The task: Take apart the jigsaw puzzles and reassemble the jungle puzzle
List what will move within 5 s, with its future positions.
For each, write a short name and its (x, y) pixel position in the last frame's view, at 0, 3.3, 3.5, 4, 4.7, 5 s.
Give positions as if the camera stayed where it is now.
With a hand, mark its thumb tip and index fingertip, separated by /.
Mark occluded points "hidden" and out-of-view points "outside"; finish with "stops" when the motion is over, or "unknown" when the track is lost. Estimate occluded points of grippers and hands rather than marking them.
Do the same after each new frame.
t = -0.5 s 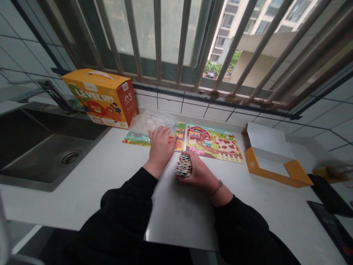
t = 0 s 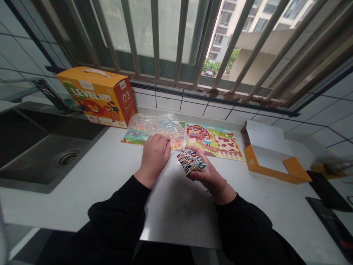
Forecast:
stack of puzzle pieces: (191, 162) (182, 163) (181, 163) (171, 152) (195, 160) (196, 170)
clear plastic bag: (161, 129) (195, 162) (194, 162) (187, 146) (199, 148) (198, 160)
left hand: (168, 144)/(170, 142) (187, 154)/(188, 149) (185, 149)/(189, 149) (162, 136)/(174, 139) (185, 149)/(185, 139) (190, 159)/(191, 161)
right hand: (190, 175)/(187, 149) (190, 159)/(188, 146) (189, 160)/(186, 149) (218, 149)/(215, 145) (206, 151)/(197, 146) (188, 161)/(187, 155)

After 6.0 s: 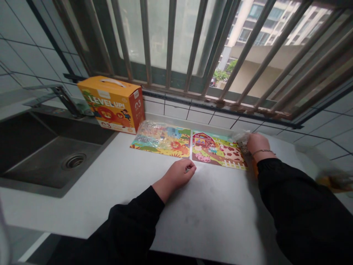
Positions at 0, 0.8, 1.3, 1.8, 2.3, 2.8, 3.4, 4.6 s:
clear plastic bag: (153, 134) (152, 133) (174, 141) (223, 140) (222, 153) stops
jungle jigsaw puzzle: (163, 141) (163, 141) (163, 141) (163, 141) (164, 141) (159, 154) (158, 167) (172, 181)
left hand: (195, 168)/(194, 171) (160, 152)/(162, 151) (180, 160)/(187, 158) (159, 147)/(153, 140) (148, 143)/(142, 139) (135, 150)/(132, 149) (134, 146)/(132, 156) (148, 152)/(143, 154)
right hand: (250, 141)/(247, 141) (175, 165)/(175, 154) (179, 159)/(186, 143) (226, 150)/(240, 145) (176, 162)/(180, 149) (171, 176)/(175, 169) (194, 162)/(193, 164) (197, 163)/(196, 163)

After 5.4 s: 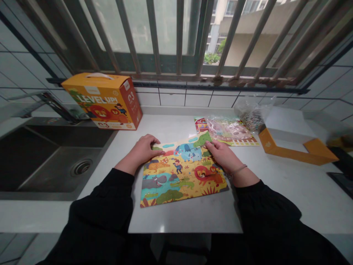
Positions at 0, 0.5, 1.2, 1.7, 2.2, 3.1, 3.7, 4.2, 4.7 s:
jungle jigsaw puzzle: (181, 171) (180, 173) (180, 172) (178, 172) (177, 174) (176, 175) (176, 176) (173, 183) (173, 183)
left hand: (163, 153)/(159, 146) (165, 156)/(162, 145) (170, 144)/(167, 140) (178, 152)/(178, 145) (173, 141)/(173, 146) (166, 137)/(165, 142) (173, 144)/(167, 145) (175, 147)/(173, 141) (179, 146)/(177, 141)
right hand: (204, 143)/(203, 149) (204, 143)/(201, 145) (210, 140)/(205, 138) (213, 137)/(209, 136) (207, 139)/(204, 137) (205, 140)/(204, 140) (208, 141)/(208, 148) (204, 140)/(207, 148) (193, 146)/(198, 150)

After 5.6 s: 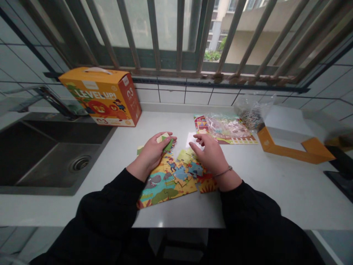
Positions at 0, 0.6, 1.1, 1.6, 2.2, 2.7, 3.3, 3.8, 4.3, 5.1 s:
bunch of jungle puzzle pieces: (165, 142) (163, 147) (171, 147) (174, 152) (176, 154) (164, 145) (178, 152) (166, 148) (167, 148) (171, 151)
left hand: (172, 138)/(171, 134) (168, 137)/(171, 135) (182, 148)/(182, 143) (183, 145)/(185, 147) (181, 141)/(185, 145) (169, 137)/(171, 136) (187, 152)/(190, 152) (173, 140)/(174, 138) (172, 135)/(172, 139) (173, 135)/(179, 143)
right hand: (188, 146)/(191, 139) (192, 146)/(191, 147) (182, 149)/(186, 149) (189, 140)/(194, 141) (185, 145)/(185, 145) (199, 170)/(200, 159) (184, 155)/(184, 149) (203, 164)/(207, 160) (192, 161)/(195, 153) (186, 155)/(185, 144)

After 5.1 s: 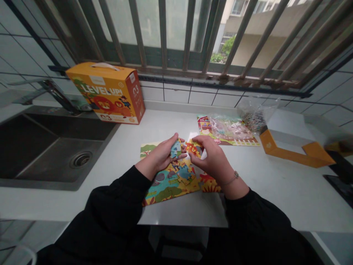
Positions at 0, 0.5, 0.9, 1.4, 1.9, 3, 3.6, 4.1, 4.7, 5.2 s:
jungle jigsaw puzzle: (172, 180) (172, 180) (172, 180) (172, 180) (172, 180) (172, 180) (172, 180) (178, 157) stops
bunch of jungle puzzle pieces: (176, 149) (165, 141) (160, 139) (160, 141) (162, 141) (162, 141) (141, 153) (156, 133) (165, 132) (165, 132)
orange and yellow puzzle corner section: (211, 184) (211, 184) (211, 184) (211, 184) (211, 184) (211, 184) (215, 175) (193, 134) (185, 148) (184, 149)
left hand: (178, 133)/(183, 141) (172, 132)/(173, 131) (164, 129)/(164, 131) (164, 129)/(164, 132) (164, 129)/(165, 132) (170, 134)/(168, 133) (153, 153)/(148, 150) (165, 135)/(160, 132) (174, 134)/(172, 131) (174, 133)/(172, 132)
right hand: (191, 154)/(190, 143) (183, 168)/(181, 152) (189, 182)/(181, 172) (193, 178)/(186, 169) (176, 169)/(174, 159) (207, 174)/(206, 162) (217, 181)/(216, 171) (195, 144)/(196, 134) (194, 155)/(193, 141) (192, 146)/(196, 138)

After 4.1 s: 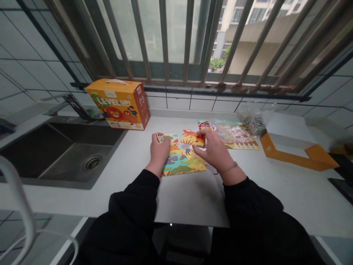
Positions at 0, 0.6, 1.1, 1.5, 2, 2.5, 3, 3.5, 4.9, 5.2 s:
bunch of jungle puzzle pieces: (160, 138) (168, 137) (168, 137) (168, 137) (170, 137) (170, 137) (168, 136) (177, 150) (159, 136) (159, 136)
orange and yellow puzzle corner section: (192, 138) (187, 152) (186, 152) (182, 152) (181, 153) (180, 154) (179, 151) (182, 149) hidden hidden
left hand: (169, 140)/(164, 137) (176, 138)/(174, 136) (176, 138)/(174, 136) (176, 138)/(174, 136) (177, 138)/(175, 136) (177, 139)/(175, 136) (176, 137)/(173, 135) (181, 138)/(186, 147) (169, 138)/(163, 134) (169, 137)/(163, 134)
right hand: (195, 148)/(196, 138) (195, 158)/(195, 145) (193, 150)/(197, 142) (197, 144)/(200, 140) (184, 157)/(185, 145) (182, 158)/(185, 149) (180, 157)/(184, 147) (183, 152)/(183, 145) (193, 167)/(192, 159) (186, 179)/(187, 168)

